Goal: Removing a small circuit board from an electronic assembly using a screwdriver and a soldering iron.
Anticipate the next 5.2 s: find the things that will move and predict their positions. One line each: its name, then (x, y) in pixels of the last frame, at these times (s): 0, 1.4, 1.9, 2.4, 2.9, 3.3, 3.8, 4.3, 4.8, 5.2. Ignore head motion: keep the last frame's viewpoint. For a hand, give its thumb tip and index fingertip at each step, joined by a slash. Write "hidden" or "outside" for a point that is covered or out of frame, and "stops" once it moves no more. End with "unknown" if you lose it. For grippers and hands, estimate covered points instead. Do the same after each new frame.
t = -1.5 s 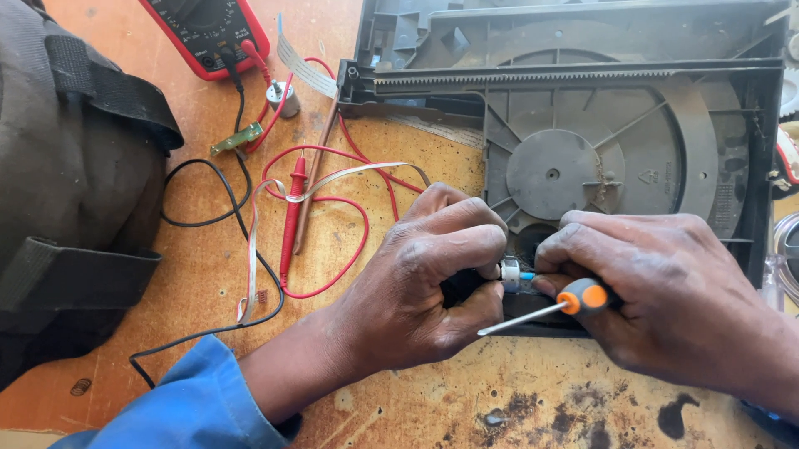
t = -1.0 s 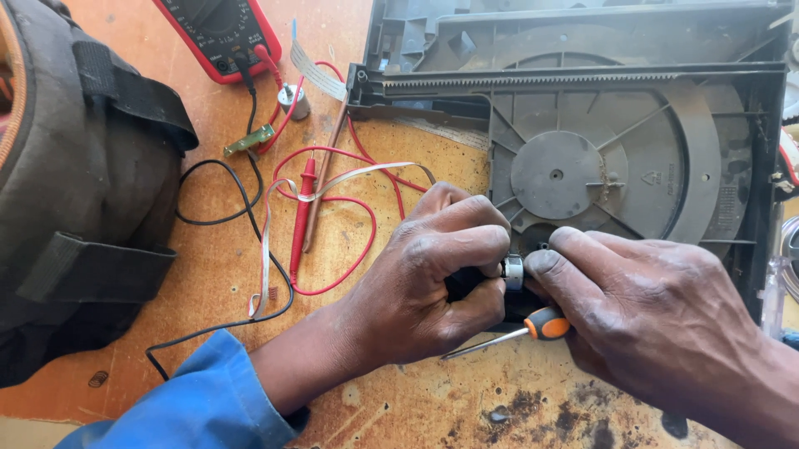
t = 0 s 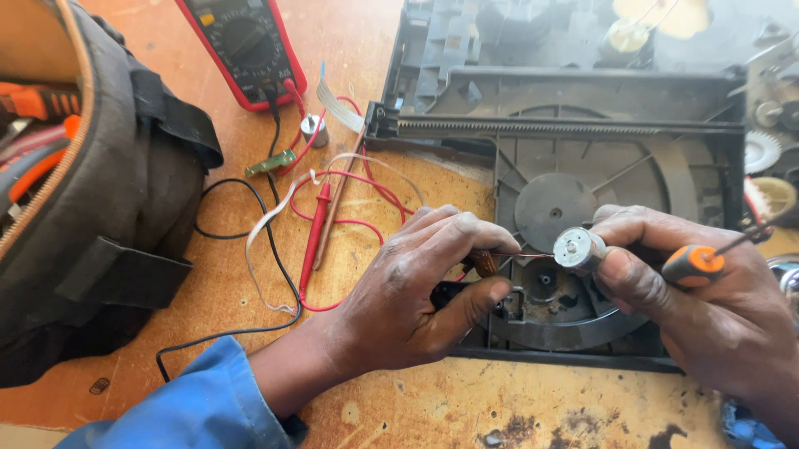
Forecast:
orange and black screwdriver: (699, 264) (782, 211) (738, 293) outside outside outside outside outside outside (728, 8)
black plastic disc tray: (612, 212) (612, 212) (612, 212) (597, 234) (752, 173) outside outside outside outside outside
circuit board with wired motor and cable: (489, 262) (586, 346) outside outside outside outside (775, 58) (600, 21) (624, 59) (659, 94)
left hand: (508, 285)/(514, 253) (538, 298)/(521, 285) unknown
right hand: (605, 260)/(583, 272) (700, 278)/(649, 248) (668, 277)/(692, 287) outside outside outside outside/(756, 9) outside/(601, 24) (606, 9)/(601, 74) (636, 42)/(642, 111)

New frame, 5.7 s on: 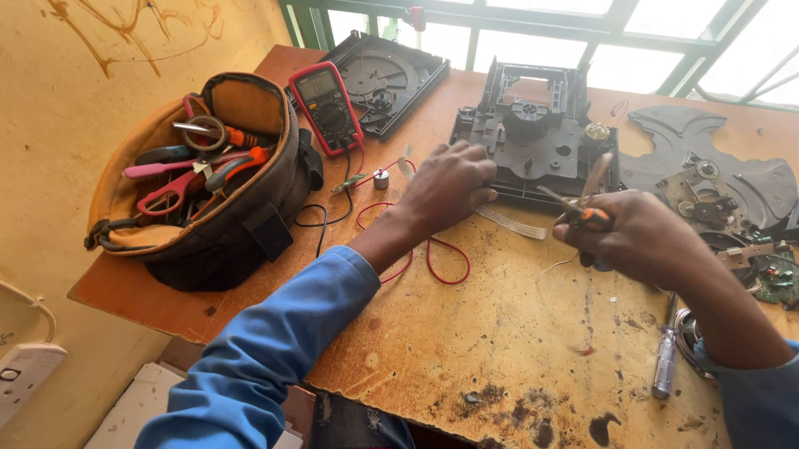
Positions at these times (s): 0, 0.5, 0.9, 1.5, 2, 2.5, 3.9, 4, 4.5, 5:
orange and black screwdriver: (591, 218) (568, 232) (574, 231) (555, 236) (551, 244) (556, 248) (567, 239) stops
circuit board with wired motor and cable: (587, 253) (553, 245) (556, 247) (545, 256) (542, 258) (542, 261) (552, 251) (549, 245) (535, 246) (535, 246)
small silver cylindrical motor: (381, 180) (381, 180) (381, 180) (381, 180) (381, 179) (382, 178) (485, 264) stops
small green circuit board: (348, 183) (348, 183) (348, 183) (348, 183) (348, 183) hidden (363, 192) (365, 195) (376, 181) (388, 165)
flat white ribbon cable: (506, 222) (475, 207) (443, 144) outside (706, 216) stops
left hand: (493, 195)/(482, 185) (386, 157)/(405, 154) (412, 111)/(430, 117) (722, 81)/(713, 94) (462, 119)/(471, 107) (387, 188)/(391, 174) (393, 131)/(385, 139) (385, 135)/(378, 140) (369, 209)/(375, 195) (388, 154)/(399, 158)
right hand: (559, 235)/(578, 255) (550, 243)/(571, 260) (548, 245)/(571, 260) (551, 243)/(567, 250) (546, 251)/(569, 252) (541, 259)/(564, 259) (550, 256)/(571, 257) (551, 257)/(565, 252) (551, 252)/(561, 239) (548, 255)/(555, 243)

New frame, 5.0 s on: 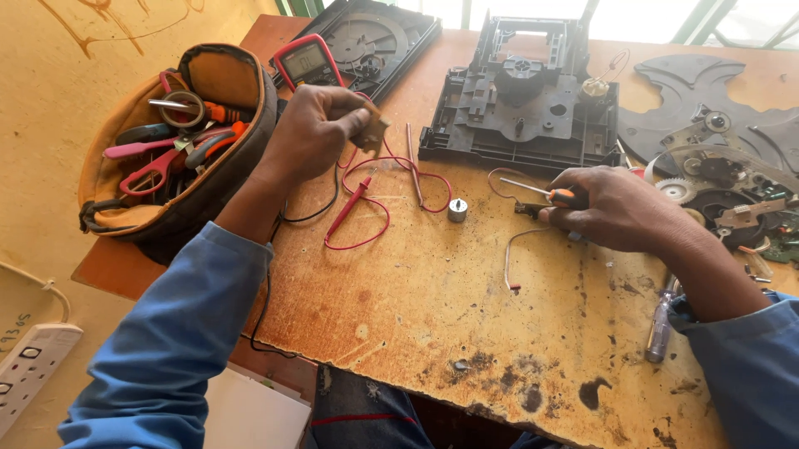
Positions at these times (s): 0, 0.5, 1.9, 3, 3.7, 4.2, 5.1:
orange and black screwdriver: (561, 196) (565, 192) (530, 219) (432, 276) stops
red multimeter probe: (348, 207) hidden (346, 201) (349, 191) (399, 197) (406, 171) (433, 202)
small green circuit board: (371, 128) (668, 139) hidden hidden hidden hidden hidden
left hand: (370, 117)/(382, 121) (653, 113)/(638, 137) (364, 215)/(351, 202) (360, 223)/(346, 219) (357, 143)/(344, 132) (373, 77)/(357, 83) (271, 70)/(283, 102)
right hand: (541, 216)/(550, 204) (551, 214)/(555, 201) (513, 242)/(533, 256) (359, 164)/(361, 189) (369, 188)/(371, 224) (370, 166)/(402, 196) (413, 203)/(392, 256)

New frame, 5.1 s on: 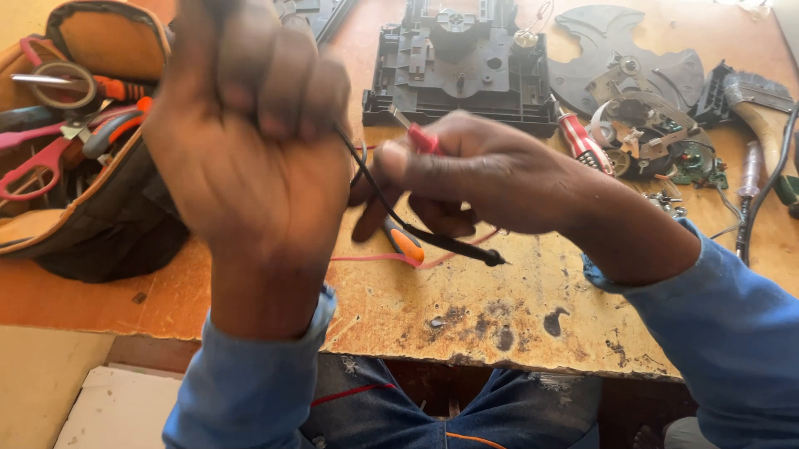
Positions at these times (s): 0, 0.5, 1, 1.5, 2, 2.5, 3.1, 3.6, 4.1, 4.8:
circuit board with wired motor and cable: (487, 162) (487, 162) (487, 162) (487, 162) (483, 166) (474, 187) (452, 193) (489, 221) (483, 216) (468, 213)
red multimeter probe: (422, 140) (450, 84) (563, 27) (542, 163) (568, 172) (553, 191) (540, 242) (522, 248) (503, 260) (561, 198)
black multimeter probe: (456, 247) (478, 130) (494, 42) (419, 103) (432, 144) (437, 148) (446, 155) (472, 195) (465, 187) (449, 177)
right hand: (388, 152)/(364, 218) (388, 135)/(392, 78) (481, 47)/(491, 85) (509, 188)/(531, 173) (523, 196)/(515, 194) (516, 216)/(489, 189) (537, 238)/(495, 219) (500, 252)/(485, 233) (488, 254)/(482, 237) (567, 197)/(541, 202)

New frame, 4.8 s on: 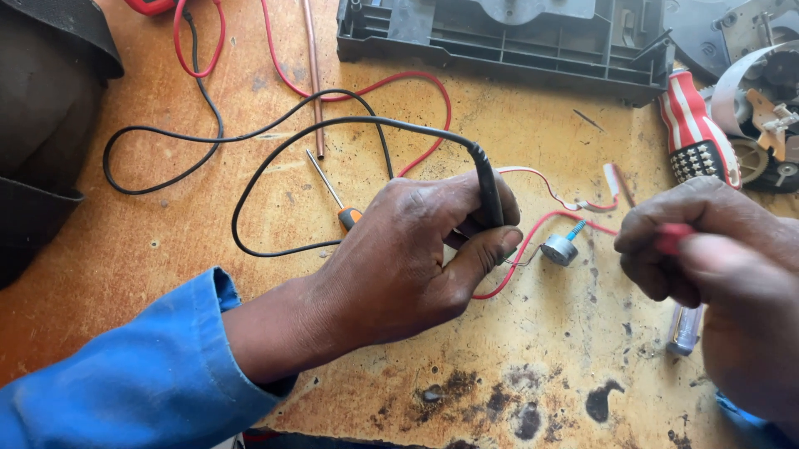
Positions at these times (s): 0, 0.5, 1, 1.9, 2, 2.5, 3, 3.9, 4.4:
circuit board with wired motor and cable: (512, 253) (502, 262) (498, 259) (494, 272) (495, 271) (495, 276) (504, 273) (496, 274) (495, 271)
red multimeter probe: (674, 239) (737, 218) (620, 313) (605, 297) (605, 297) (600, 295) (598, 276) (603, 290) (604, 290)
black multimeter probe: (488, 187) (491, 190) (485, 176) (499, 194) (499, 192) (504, 199) (508, 191) (495, 187) (499, 192)
left hand: (517, 239)/(507, 240) (511, 244)/(501, 246) (503, 235)/(492, 233) (507, 242)/(484, 245) (507, 243)/(486, 244) (510, 244)/(480, 248) (513, 240)/(496, 228) (508, 239)/(487, 239) (508, 236)/(483, 233)
right hand: (695, 247)/(628, 232) (737, 238)/(701, 150) (577, 315)/(562, 272) (554, 293)/(538, 266) (552, 295)/(534, 268) (548, 293)/(535, 266) (537, 275)/(529, 252) (545, 287)/(535, 264) (550, 287)/(539, 261)

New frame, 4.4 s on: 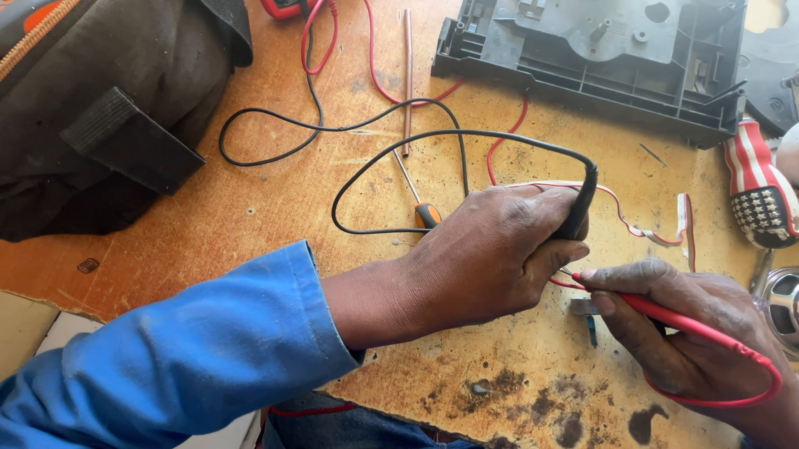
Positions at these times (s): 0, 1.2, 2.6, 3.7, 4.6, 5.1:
circuit board with wired motor and cable: (568, 277) (567, 275) (570, 283) (570, 246) (576, 254) (581, 249)
red multimeter probe: (662, 314) (657, 309) (767, 307) hidden (703, 287) (723, 186)
black multimeter probe: (579, 206) (583, 211) (583, 213) (551, 165) (567, 178) (566, 151)
left hand: (583, 247)/(558, 241) (583, 248)/(565, 240) (583, 254)/(556, 250) (591, 212)/(579, 211) (596, 227)/(575, 228) (597, 208)/(592, 182)
right hand: (606, 305)/(597, 280) (604, 300)/(595, 272) (738, 297)/(682, 268) outside (633, 293)/(609, 257) (686, 208)/(676, 269)

